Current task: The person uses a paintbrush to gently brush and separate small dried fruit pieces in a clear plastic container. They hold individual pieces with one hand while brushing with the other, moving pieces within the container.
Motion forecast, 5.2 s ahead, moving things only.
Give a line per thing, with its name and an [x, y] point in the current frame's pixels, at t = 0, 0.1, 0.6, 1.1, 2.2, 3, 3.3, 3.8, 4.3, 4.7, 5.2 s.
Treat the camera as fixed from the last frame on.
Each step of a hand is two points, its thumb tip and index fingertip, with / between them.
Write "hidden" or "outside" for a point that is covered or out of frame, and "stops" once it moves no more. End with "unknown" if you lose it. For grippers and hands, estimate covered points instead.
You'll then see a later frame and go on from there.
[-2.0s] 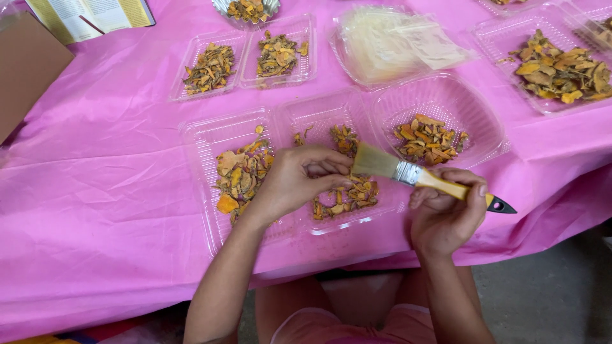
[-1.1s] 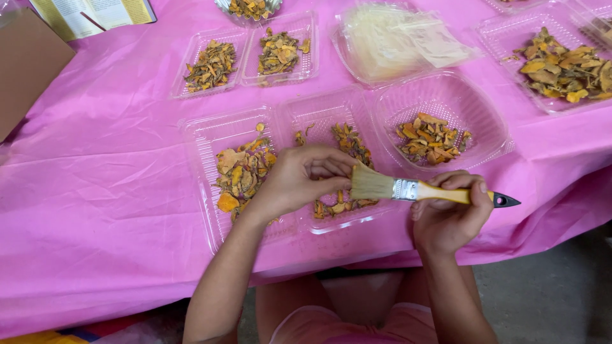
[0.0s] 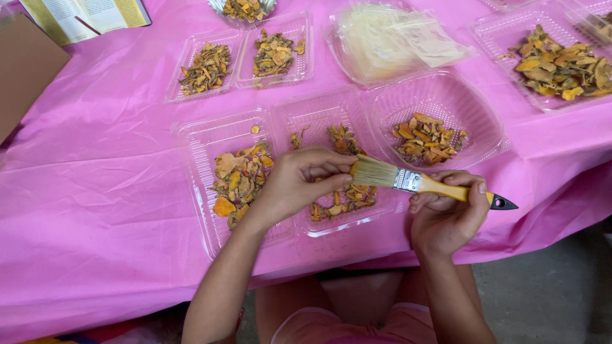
paintbrush with yellow handle: [428, 183] [428, 183] [429, 182] [429, 188] [410, 209] [428, 181] [429, 180] [425, 187] [420, 184] [420, 178] [417, 189]
left hand: [349, 181]/[355, 160] [349, 182]/[355, 160] [352, 183]/[358, 157] [347, 174]/[353, 154] [419, 98]/[426, 70] [341, 186]/[339, 173] [334, 165]/[336, 168] [329, 169]/[332, 163] [332, 172]/[341, 167] [344, 187]/[341, 170] [337, 180]/[343, 166]
right hand: [486, 188]/[453, 185] [485, 186]/[452, 183] [485, 186]/[453, 182] [485, 186]/[454, 188] [460, 196]/[433, 206] [478, 190]/[449, 186] [476, 191]/[450, 185] [474, 194]/[446, 190] [467, 192]/[440, 186] [466, 188]/[443, 183] [466, 189]/[434, 190]

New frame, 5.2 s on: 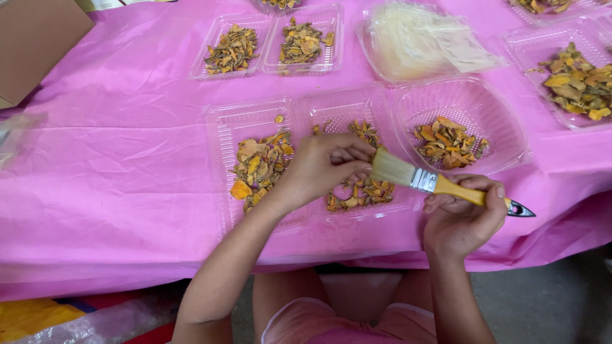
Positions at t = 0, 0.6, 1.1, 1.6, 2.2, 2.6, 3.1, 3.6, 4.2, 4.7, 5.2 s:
paintbrush with yellow handle: [445, 185] [443, 183] [443, 193] [433, 198] [441, 186] [439, 193] [437, 197] [449, 185] [444, 202] [453, 189] [452, 195]
thin curved dried orange slice: [379, 153] [379, 149] [379, 151] [380, 152] [375, 151] [379, 152] [378, 158] [377, 157] [377, 167] stops
left hand: [368, 168]/[375, 155] [365, 165]/[372, 149] [365, 164]/[373, 152] [368, 165]/[374, 152] [365, 166]/[371, 153] [362, 170]/[374, 155] [362, 170]/[372, 156] [369, 173]/[374, 158] [370, 187]/[386, 155] [371, 193]/[381, 158] [374, 191]/[386, 155]
right hand: [496, 189]/[463, 188] [494, 191]/[461, 187] [491, 196]/[462, 196] [484, 194]/[456, 198] [495, 191]/[463, 186] [489, 194]/[456, 195] [489, 195]/[455, 196] [499, 195]/[471, 190] [499, 201]/[471, 202] [505, 203]/[476, 196] [503, 199]/[472, 198]

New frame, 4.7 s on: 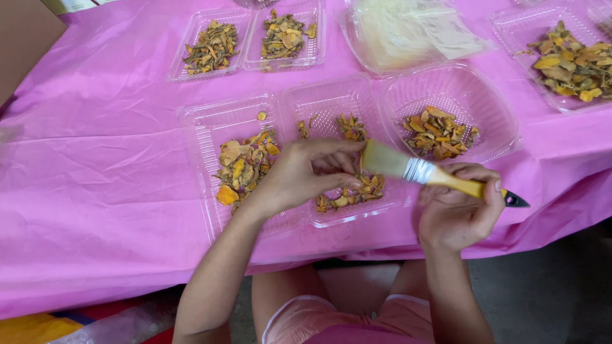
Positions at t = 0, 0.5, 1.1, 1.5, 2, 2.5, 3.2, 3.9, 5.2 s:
paintbrush with yellow handle: [440, 176] [439, 182] [440, 174] [429, 199] [436, 196] [430, 195] [434, 193] [440, 184] [432, 190]
thin curved dried orange slice: [363, 158] [361, 160] [361, 158] [357, 160] [349, 152] [358, 159] [359, 162] [361, 160] [355, 162]
left hand: [357, 185]/[365, 148] [360, 182]/[369, 144] [360, 181]/[367, 144] [356, 179]/[362, 142] [347, 153]/[358, 132] [355, 162]/[363, 144] [357, 163]/[363, 150] [360, 162]/[365, 148] [353, 162]/[359, 148]
right hand: [492, 187]/[464, 182] [491, 183]/[459, 184] [491, 184]/[460, 177] [483, 194]/[453, 196] [491, 196]/[463, 195] [487, 189]/[455, 193] [490, 194]/[460, 197] [495, 190]/[463, 190] [491, 189]/[456, 189]

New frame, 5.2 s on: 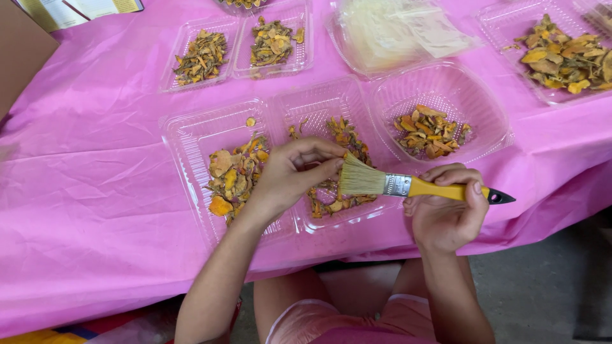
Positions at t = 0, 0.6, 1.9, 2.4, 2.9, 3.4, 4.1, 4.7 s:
paintbrush with yellow handle: [421, 187] [422, 185] [422, 186] [419, 189] [418, 190] [412, 198] [409, 209] [440, 177]
thin curved dried orange slice: [343, 163] [343, 166] [344, 165] [342, 161] [343, 161] [342, 159] [403, 98] [419, 107]
left hand: [341, 163]/[346, 149] [340, 164]/[346, 151] [342, 166]/[348, 154] [342, 162]/[346, 150] [340, 162]/[343, 152] [339, 162]/[342, 152] [395, 107]/[404, 96] [314, 188]/[323, 171]
right hand: [478, 183]/[445, 185] [479, 186]/[446, 186] [484, 182]/[448, 183] [476, 185]/[441, 187] [475, 188]/[439, 190] [471, 188]/[435, 195] [459, 197]/[427, 206] [495, 195]/[468, 185]

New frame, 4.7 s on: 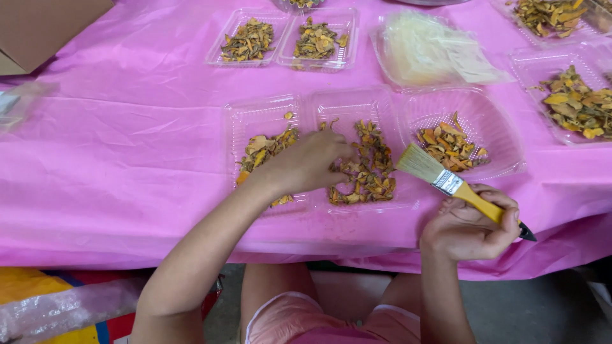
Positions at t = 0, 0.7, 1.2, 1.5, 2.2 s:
paintbrush with yellow handle: [465, 191] [449, 199] [446, 185] [447, 182] [437, 200]
tiny dried brownish piece: hidden [362, 160] [372, 155] [374, 154] hidden
left hand: [344, 179]/[355, 166] [352, 158]/[363, 159] [366, 159]/[372, 156] [366, 160]/[373, 153] [374, 109]/[371, 109]
right hand: [514, 214]/[490, 202] [502, 210]/[476, 208] [495, 203]/[473, 193] [500, 203]/[475, 191] [485, 203]/[459, 206]

